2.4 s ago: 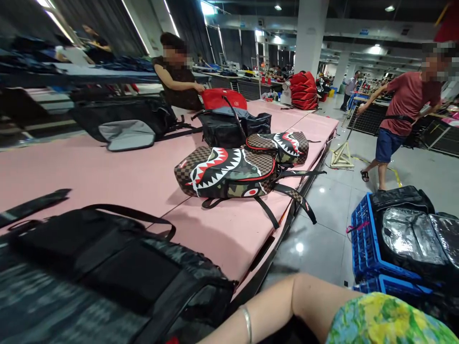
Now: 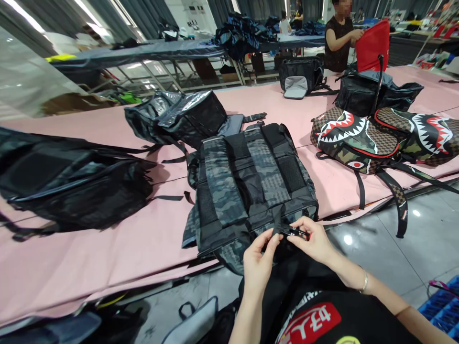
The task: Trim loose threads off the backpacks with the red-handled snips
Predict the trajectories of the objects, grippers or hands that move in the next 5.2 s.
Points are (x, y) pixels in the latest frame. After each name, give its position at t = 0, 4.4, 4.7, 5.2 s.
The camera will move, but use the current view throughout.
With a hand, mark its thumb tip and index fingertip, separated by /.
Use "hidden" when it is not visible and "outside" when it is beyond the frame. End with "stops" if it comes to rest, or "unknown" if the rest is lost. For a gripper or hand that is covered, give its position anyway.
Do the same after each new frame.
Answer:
black and grey camouflage backpack: (251, 189) (235, 194) (241, 188) (238, 182)
red-handled thread snips: (299, 232) hidden (310, 219) (302, 207)
left hand: (278, 237)/(276, 230) (279, 244)/(288, 222) (282, 222)/(292, 220) (276, 212)/(277, 208)

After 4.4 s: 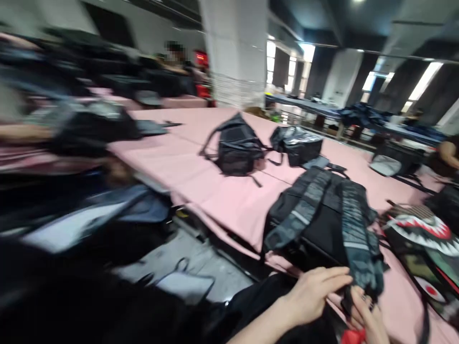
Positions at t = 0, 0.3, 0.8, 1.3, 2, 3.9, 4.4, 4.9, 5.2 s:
black and grey camouflage backpack: (324, 222) (329, 220) (328, 215) (325, 216) (325, 220) hidden hidden (350, 217) (337, 222)
red-handled thread snips: hidden (377, 303) (370, 282) (362, 274) (357, 290) hidden hidden (365, 289) (359, 290)
left hand: (333, 295)/(354, 283) (347, 278)/(355, 284) (346, 262)/(342, 259) (346, 266)/(344, 263) (336, 281)/(344, 274) unknown

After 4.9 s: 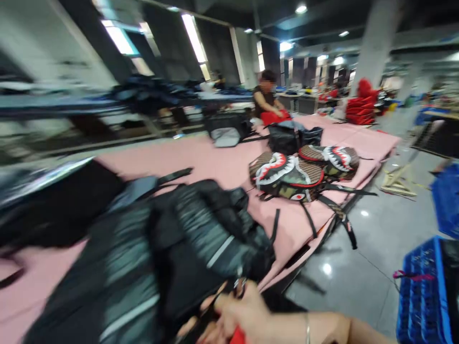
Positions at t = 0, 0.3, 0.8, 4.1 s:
black and grey camouflage backpack: (161, 263) (161, 280) (164, 276) (229, 244)
red-handled thread snips: (239, 291) (234, 303) (232, 306) (254, 317)
right hand: (208, 301)/(213, 306) (213, 308)/(217, 307) (205, 317)/(216, 309) (239, 331)/(238, 321)

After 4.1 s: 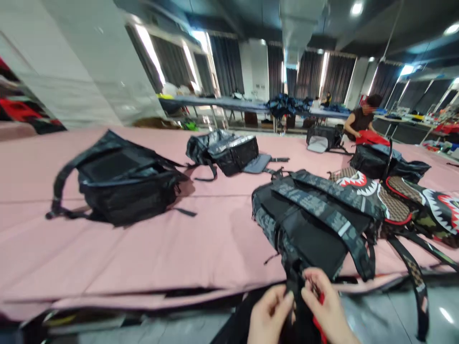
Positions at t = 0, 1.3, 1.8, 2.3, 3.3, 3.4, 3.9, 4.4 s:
black and grey camouflage backpack: (316, 222) (312, 211) (311, 212) (312, 214) stops
red-handled thread snips: (316, 290) (317, 291) (326, 296) (330, 296) (326, 292) (325, 291) (331, 293) (328, 294)
right hand: (305, 289)/(304, 282) (314, 293)/(310, 286) (307, 300)/(304, 298) (311, 291)/(319, 305) (323, 294)/(317, 287) (325, 293)/(319, 289) (327, 296)/(321, 289) (327, 296)/(322, 294)

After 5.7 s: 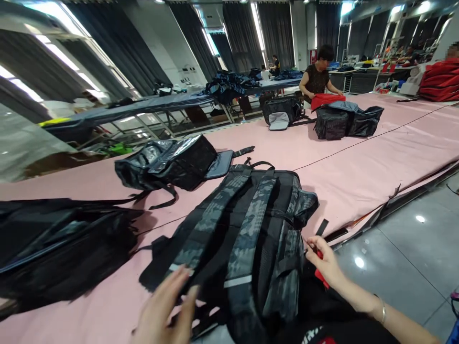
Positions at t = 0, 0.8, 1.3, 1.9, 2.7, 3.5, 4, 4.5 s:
black and grey camouflage backpack: (233, 239) (240, 222) (250, 231) (243, 231) (243, 229) stops
red-handled thread snips: (316, 251) (320, 244) (331, 214) (304, 266) (305, 266) (308, 259) (312, 253) (307, 263)
right hand: (307, 252)/(308, 245) (309, 252)/(314, 250) (325, 215)/(329, 208) (297, 275)/(294, 264) (299, 275)/(296, 266) (292, 266)/(294, 268) (303, 256)/(301, 249) (302, 272)/(299, 261)

